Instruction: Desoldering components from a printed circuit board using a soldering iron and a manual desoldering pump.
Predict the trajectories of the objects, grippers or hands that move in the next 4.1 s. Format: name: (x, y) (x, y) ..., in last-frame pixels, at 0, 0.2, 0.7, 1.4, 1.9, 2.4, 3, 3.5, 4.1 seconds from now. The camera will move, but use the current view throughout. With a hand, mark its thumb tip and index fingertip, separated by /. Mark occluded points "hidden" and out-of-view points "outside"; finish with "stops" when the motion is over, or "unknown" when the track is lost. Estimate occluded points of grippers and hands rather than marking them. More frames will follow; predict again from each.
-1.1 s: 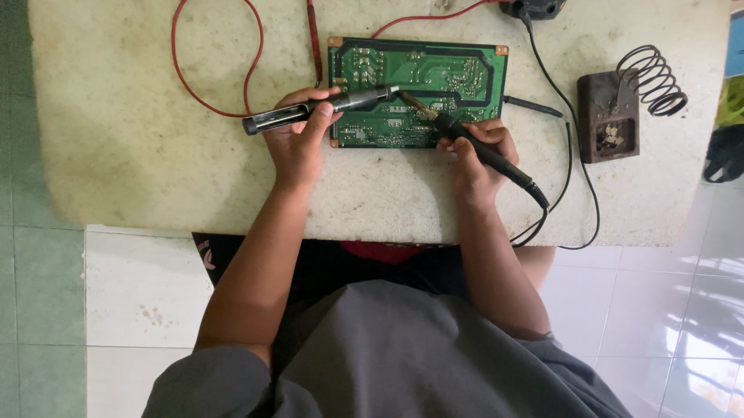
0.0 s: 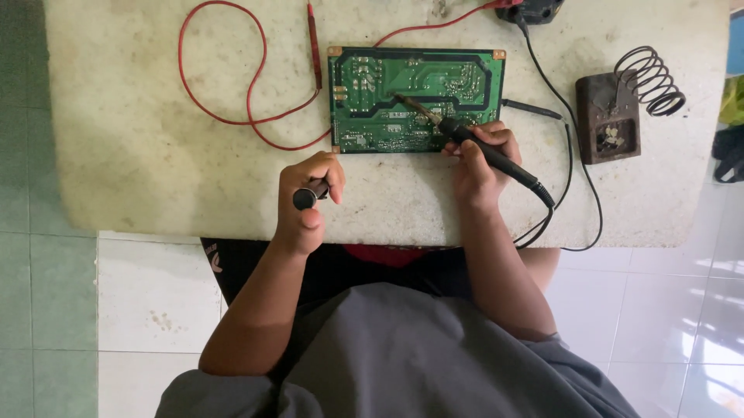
black and silver desoldering pump: (312, 193) (314, 186) (303, 166) (286, 172) (266, 176) (293, 118) (310, 104) stops
left hand: (308, 228)/(337, 204) (305, 208)/(344, 189) (305, 162)/(329, 178) (309, 169)/(309, 167) (283, 167)/(285, 163) (299, 108)/(304, 106) (315, 92)/(321, 91) (319, 93)/(325, 92) (321, 92)/(327, 91)
right hand: (465, 142)/(479, 145) (465, 141)/(478, 144) (466, 141)/(480, 144) (466, 145)/(475, 146) (452, 144)/(460, 142) stops

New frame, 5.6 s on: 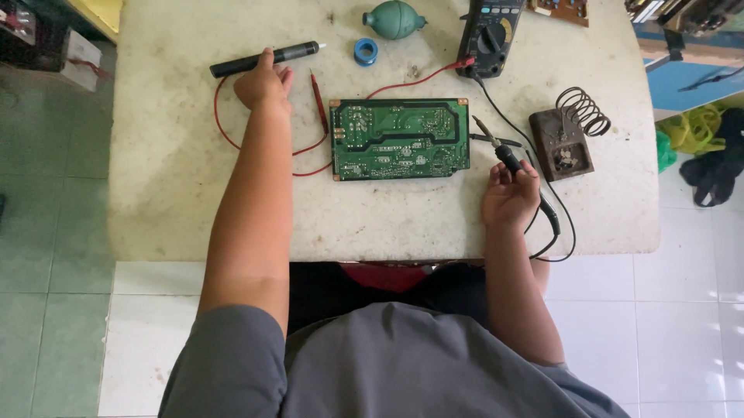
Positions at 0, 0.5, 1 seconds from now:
black and silver desoldering pump: (266, 58) (260, 41) (260, 41)
black-handled soldering iron: (510, 161) (510, 161) (627, 196)
left hand: (266, 52)/(273, 63) (256, 63)/(264, 65) (298, 121)/(323, 107)
right hand: (518, 175)/(524, 167) (517, 170)/(523, 169) (624, 203)/(629, 210)

